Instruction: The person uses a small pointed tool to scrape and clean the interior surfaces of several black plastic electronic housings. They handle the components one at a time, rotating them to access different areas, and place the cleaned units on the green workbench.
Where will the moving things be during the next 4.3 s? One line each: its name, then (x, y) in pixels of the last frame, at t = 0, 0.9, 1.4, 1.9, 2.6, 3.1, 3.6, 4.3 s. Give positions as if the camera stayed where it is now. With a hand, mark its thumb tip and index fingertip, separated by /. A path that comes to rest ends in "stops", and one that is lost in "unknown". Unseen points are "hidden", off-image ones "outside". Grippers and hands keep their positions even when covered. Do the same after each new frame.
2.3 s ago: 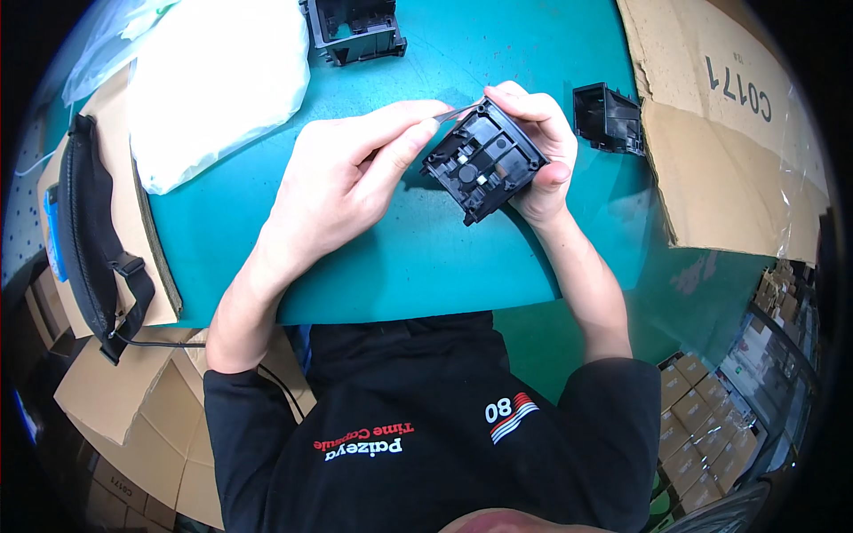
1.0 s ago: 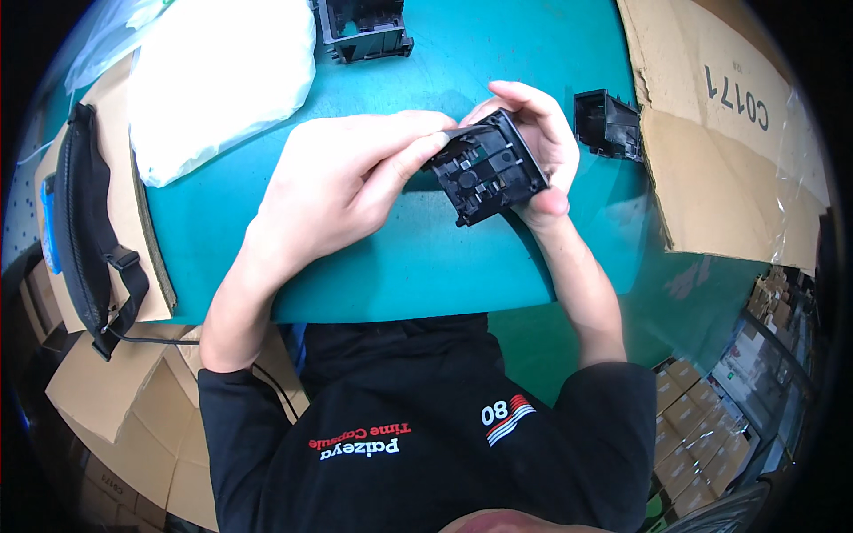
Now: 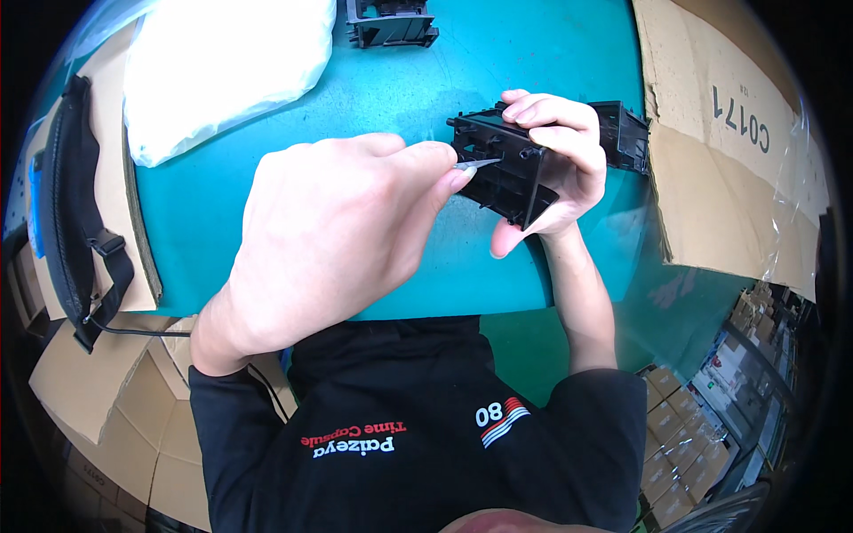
small pointed scraping tool: (467, 165) (459, 130) (480, 147) (480, 151) (481, 149) (480, 149) (412, 168) (355, 66)
black plastic housing: (504, 167) (561, 132) (511, 126) (509, 131) (503, 132) (518, 117) (509, 136) (411, 52)
black plastic housing: (620, 136) (620, 136) (620, 136) (620, 136) (620, 136) (620, 136) (620, 136) (604, 126)
left hand: (429, 177)/(429, 169) (445, 150)/(452, 103) (450, 150)/(464, 114) (459, 155)/(465, 123) (458, 147)/(460, 122) (456, 147)/(461, 111) (468, 182)/(483, 74) (378, 84)/(359, 21)
right hand: (479, 263)/(532, 128) (640, 171)/(572, 70) (578, 93)/(503, 85) (573, 91)/(488, 85) (563, 96)/(489, 89) (588, 90)/(502, 58) (457, 160)/(547, 68) (579, 129)/(610, 84)

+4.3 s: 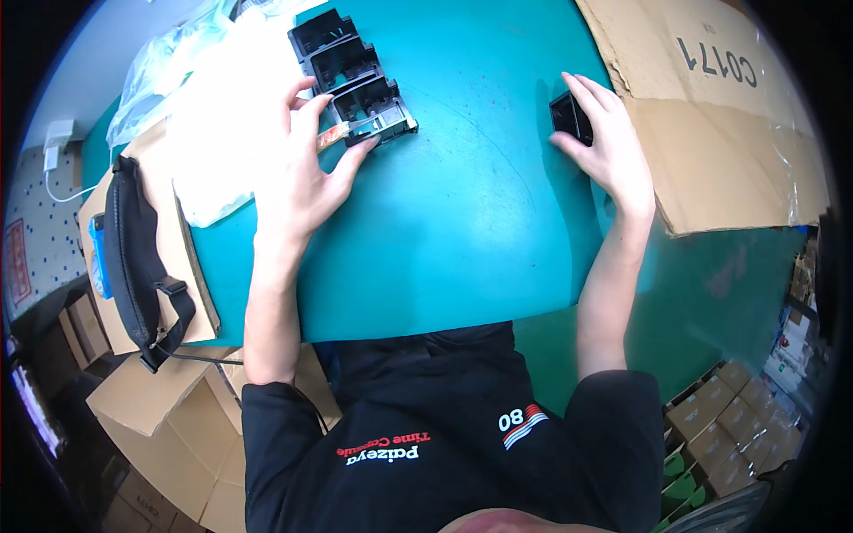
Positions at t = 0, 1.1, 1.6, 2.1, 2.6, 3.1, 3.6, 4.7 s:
small pointed scraping tool: (339, 132) (419, 163) (428, 182) (429, 187) (439, 178) (440, 177) (430, 146) (405, 132)
black plastic housing: (372, 112) (343, 79) stops
black plastic housing: (572, 119) (478, 158) stops
left hand: (361, 141)/(330, 97) (413, 172)/(407, 147) (422, 192)/(414, 179) (415, 193)/(415, 178) (422, 185)/(410, 180) (423, 186)/(413, 180) (410, 149)/(403, 144) (396, 138)/(395, 134)
right hand: (553, 130)/(565, 77) (467, 198)/(465, 109) (446, 195)/(454, 125) (446, 195)/(453, 128) (445, 193)/(455, 132) (444, 194)/(455, 131) (443, 197)/(471, 131) (445, 189)/(456, 116)

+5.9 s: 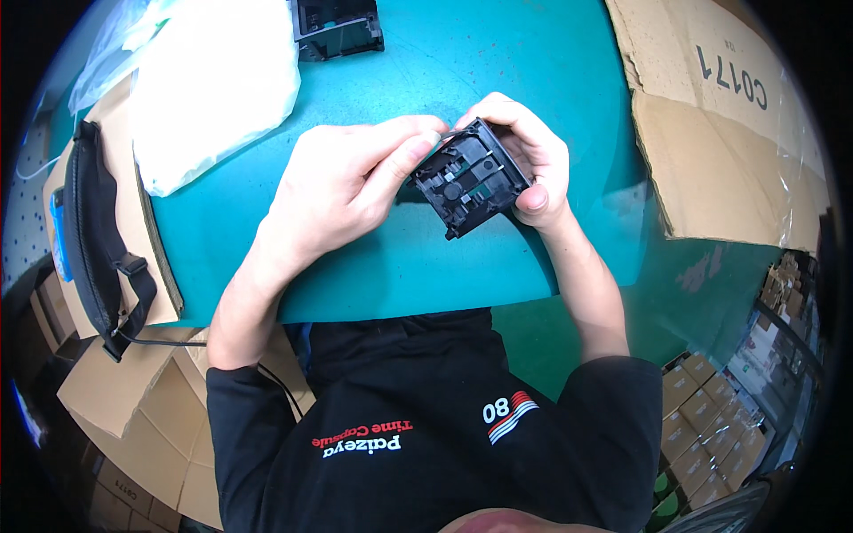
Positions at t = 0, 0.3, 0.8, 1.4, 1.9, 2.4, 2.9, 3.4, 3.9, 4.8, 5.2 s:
small pointed scraping tool: (444, 136) (447, 140) (444, 160) (441, 170) (420, 166) (435, 134) (452, 150) (455, 158) (450, 149) (463, 206) (396, 195)
black plastic housing: (471, 179) (474, 177) (480, 160) (473, 166) (469, 159) (498, 119) (488, 131) (484, 140) (494, 136) (487, 138) (483, 119)
left hand: (426, 143)/(440, 127) (417, 149)/(432, 129) (405, 173)/(399, 169) (412, 185)/(407, 181) (407, 170)/(394, 163) (430, 146)/(424, 122) (440, 160)/(437, 129) (433, 160)/(428, 135) (426, 153)/(426, 122) (451, 204)/(484, 152) (446, 193)/(443, 116)
right hand: (528, 213)/(455, 112) (535, 225)/(465, 109) (455, 245)/(500, 123) (447, 237)/(475, 132) (438, 214)/(453, 144) (577, 82)/(485, 77) (553, 86)/(469, 94) (535, 90)/(449, 99) (560, 89)/(457, 92) (545, 87)/(439, 96) (485, 146)/(478, 54)

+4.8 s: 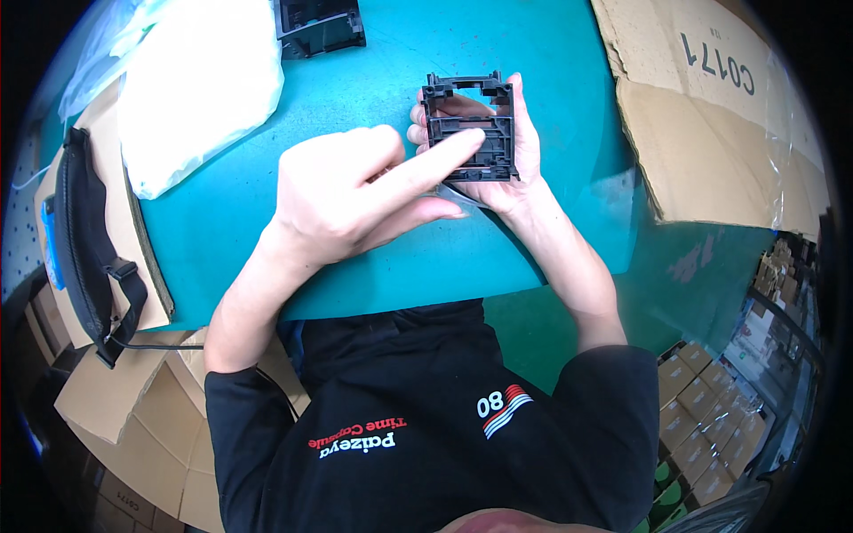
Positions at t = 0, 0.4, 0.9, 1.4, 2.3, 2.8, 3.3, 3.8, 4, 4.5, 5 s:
small pointed scraping tool: (446, 195) (379, 185) (341, 188) (375, 201) (383, 225) (380, 220) (375, 219) (365, 233) (372, 232) (376, 230) (287, 159)
black plastic housing: (471, 128) (464, 107) (452, 142) (454, 155) (462, 177) (461, 179) (461, 179) (471, 181) (471, 183) (467, 189) (447, 117)
left hand: (435, 193)/(466, 139) (430, 182)/(423, 104) (417, 187)/(386, 76) (403, 190)/(427, 142) (388, 196)/(429, 160) (389, 205)/(415, 151) (394, 202)/(414, 153) (411, 232)/(421, 167) (420, 223)/(421, 156) (410, 214)/(423, 167) (361, 154)/(333, 99)
right hand: (527, 76)/(421, 88) (466, 133)/(458, 45) (424, 188)/(498, 58) (432, 208)/(497, 80) (434, 223)/(490, 117) (432, 223)/(490, 117) (430, 230)/(491, 115) (439, 232)/(507, 119) (439, 233)/(508, 122) (439, 236)/(508, 128) (435, 165)/(480, 67)

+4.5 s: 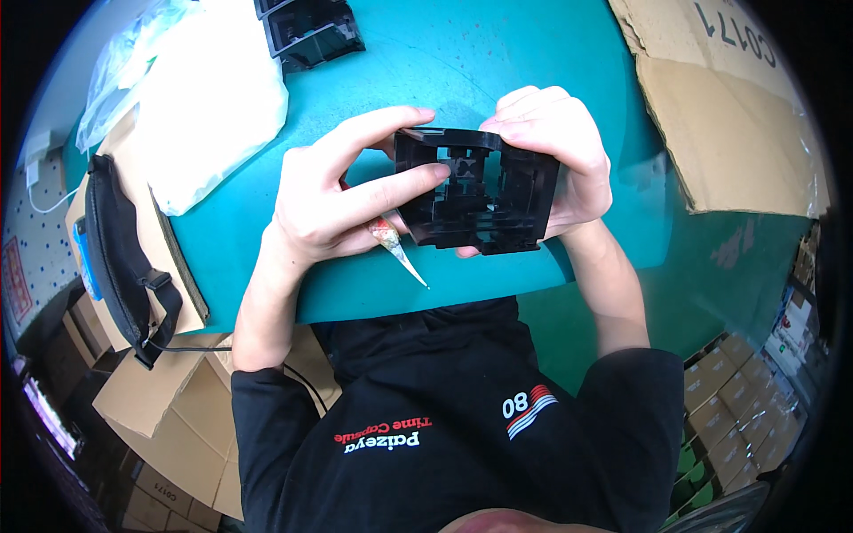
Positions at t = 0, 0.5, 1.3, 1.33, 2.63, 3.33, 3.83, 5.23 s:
small pointed scraping tool: (388, 236) (295, 172) (327, 100) (333, 99) (385, 119) (399, 114) (422, 141) (426, 155)
black plastic housing: (476, 189) (451, 115) (333, 68) (335, 65) (315, 60) stops
black plastic housing: hidden hidden outside outside (484, 44) (463, 115) (466, 138) (463, 120)
left hand: (422, 218)/(431, 169) (369, 160)/(332, 110) (323, 94)/(304, 50) (325, 93)/(308, 54) (369, 106)/(357, 96) (389, 126)/(386, 94) (405, 151)/(406, 121) (406, 164)/(405, 147)
right hand: (452, 238)/(506, 123) (447, 164)/(476, 59) (511, 19)/outside (506, 15)/outside (482, 70)/(513, 39) (486, 133)/(448, 30) (455, 165)/(452, 99) (439, 171)/(451, 86)

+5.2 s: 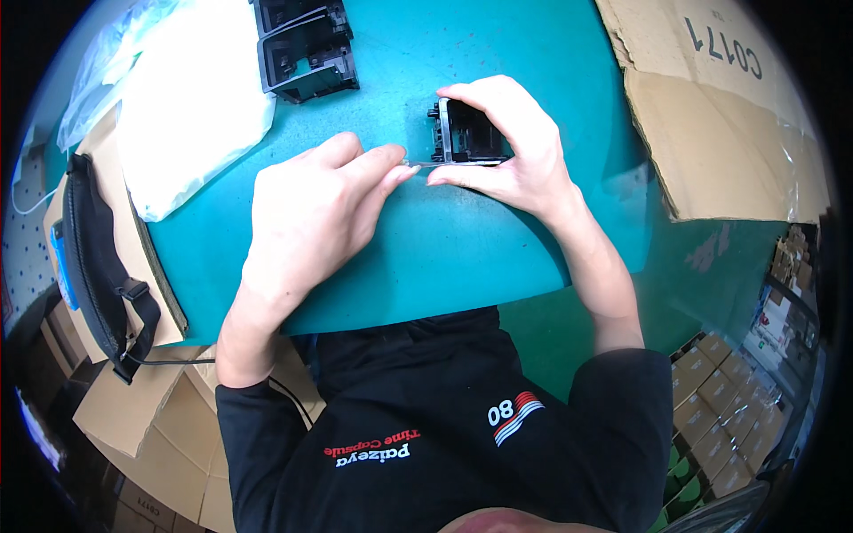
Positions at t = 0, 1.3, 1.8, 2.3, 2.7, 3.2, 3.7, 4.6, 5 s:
small pointed scraping tool: (416, 164) (416, 123) (426, 114) (392, 98) (436, 127) (442, 135) (446, 139) (436, 181) (440, 190)
black plastic housing: (467, 132) (469, 133) (467, 135) (462, 139) (457, 186) (464, 198) (461, 199) (456, 188) (446, 195)
left hand: (395, 173)/(395, 155) (408, 134)/(389, 132) (404, 118)/(389, 114) (382, 110)/(372, 103) (424, 146)/(428, 125) (426, 156)/(432, 130) (427, 164)/(435, 140) (396, 199)/(404, 187) (408, 208)/(410, 199)
right hand: (429, 180)/(445, 95) (425, 176)/(459, 99) (425, 177)/(459, 101) (432, 169)/(448, 86) (531, 203)/(462, 94) (539, 216)/(460, 103) (534, 222)/(457, 106) (474, 276)/(507, 132) (473, 282)/(496, 140)

